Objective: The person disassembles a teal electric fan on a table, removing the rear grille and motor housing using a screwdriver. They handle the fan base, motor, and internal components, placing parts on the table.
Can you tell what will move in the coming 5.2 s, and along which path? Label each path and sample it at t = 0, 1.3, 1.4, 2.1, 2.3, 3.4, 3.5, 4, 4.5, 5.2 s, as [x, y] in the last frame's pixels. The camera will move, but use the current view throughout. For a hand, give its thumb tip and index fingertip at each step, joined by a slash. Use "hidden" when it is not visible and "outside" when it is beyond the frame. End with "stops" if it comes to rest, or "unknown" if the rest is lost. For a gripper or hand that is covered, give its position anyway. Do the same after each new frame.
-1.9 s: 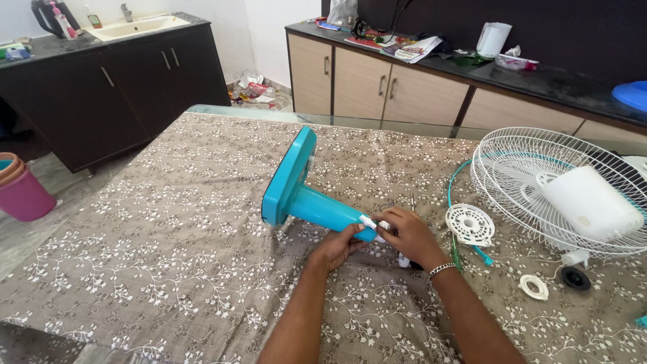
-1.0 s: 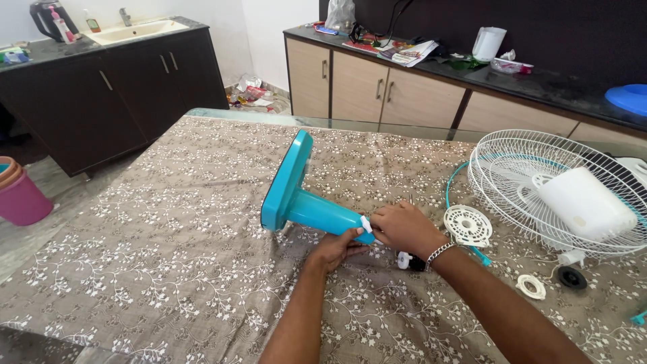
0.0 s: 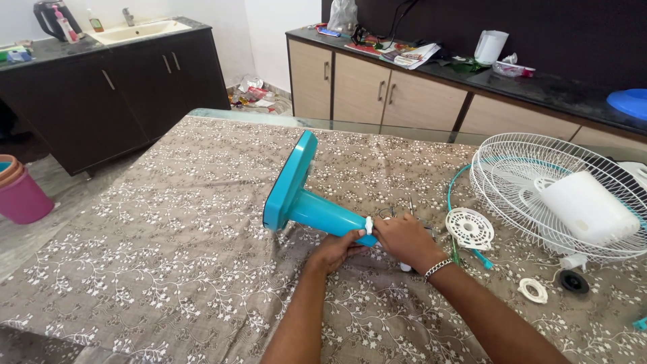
right hand: [374, 234]/[381, 229] [382, 233]/[380, 213] [379, 234]/[379, 214] [378, 235]/[379, 213] [374, 242]/[375, 213] [370, 236]/[370, 214] [369, 239]/[368, 214] [373, 237]/[373, 214] [378, 230]/[380, 226] [373, 238]/[369, 225]

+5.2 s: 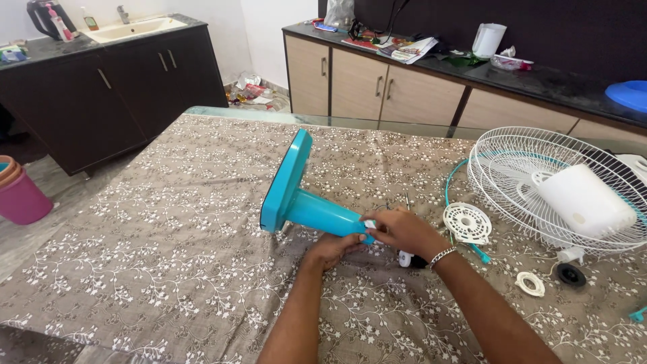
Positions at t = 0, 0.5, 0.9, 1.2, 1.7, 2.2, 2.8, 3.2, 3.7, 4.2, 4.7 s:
right hand: [368, 235]/[365, 222] [358, 226]/[373, 223] [376, 240]/[368, 223] [361, 230]/[363, 218] [368, 235]/[381, 236] [373, 236]/[370, 221] [362, 229]/[365, 220] [363, 232]/[379, 225] [371, 236]/[366, 225] [361, 221]/[365, 215] [365, 229]/[381, 222]

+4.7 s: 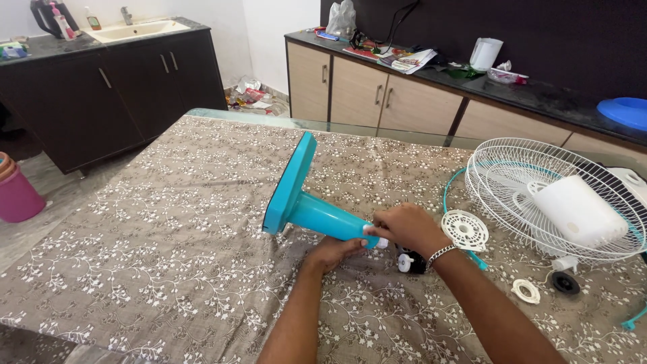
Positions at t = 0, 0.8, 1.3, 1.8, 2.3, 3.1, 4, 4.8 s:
black and metal fan motor: [411, 261] [411, 261] [411, 261] [411, 261] [411, 261] [413, 245] stops
left hand: [364, 242]/[363, 229] [365, 241]/[366, 232] [365, 241]/[366, 230] [365, 241]/[365, 229] [364, 242]/[364, 230] [364, 241]/[364, 229] [362, 235]/[359, 226] [349, 225]/[352, 215]
right hand: [367, 233]/[383, 227] [371, 239]/[383, 233] [372, 237]/[371, 226] [376, 235]/[374, 222] [367, 228]/[377, 239] [402, 197]/[408, 197] [412, 208]/[416, 206] [416, 273]/[419, 244]

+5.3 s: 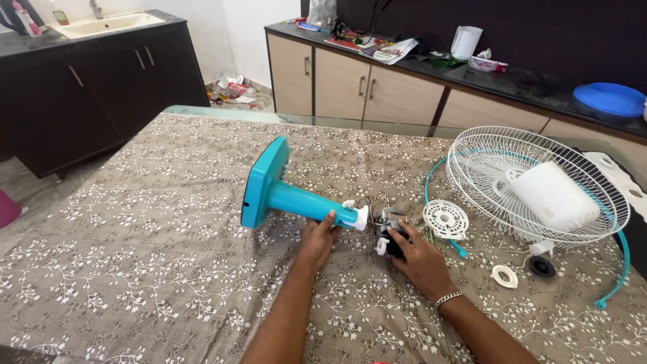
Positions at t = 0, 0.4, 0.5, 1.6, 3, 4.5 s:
white plastic wing knob: [349, 204] [352, 197] [351, 190] hidden hidden hidden
black and metal fan motor: [390, 234] [393, 228] [397, 225] [393, 241] [382, 247] [382, 247]
green-handled screwdriver: [431, 236] [431, 236] [431, 236] [431, 236] [384, 193] [361, 208]
left hand: [332, 211]/[331, 205] [342, 210]/[314, 198] [347, 204]/[311, 187] [325, 214]/[322, 210] [330, 211]/[323, 205] [333, 212]/[329, 200]
right hand: [393, 259]/[391, 229] [394, 249]/[402, 220] [398, 242]/[404, 213] [388, 212]/[382, 208] [378, 200]/[377, 197] [360, 214]/[358, 200]

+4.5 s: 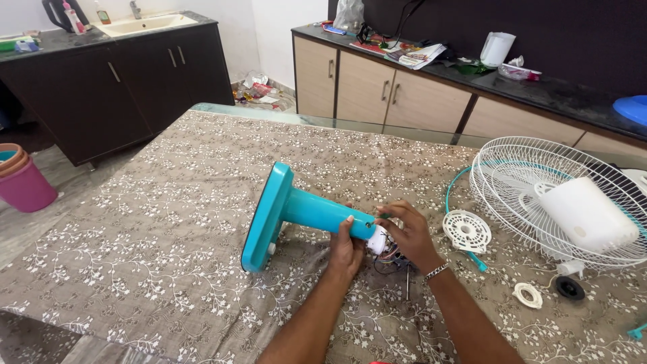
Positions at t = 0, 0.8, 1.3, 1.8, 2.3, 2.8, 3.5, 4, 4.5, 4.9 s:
right hand: [379, 222]/[378, 207] [377, 223]/[378, 205] [381, 217]/[379, 200] [383, 217]/[379, 197] [375, 221]/[376, 198] [385, 218]/[382, 192] [378, 221]/[377, 200] stops

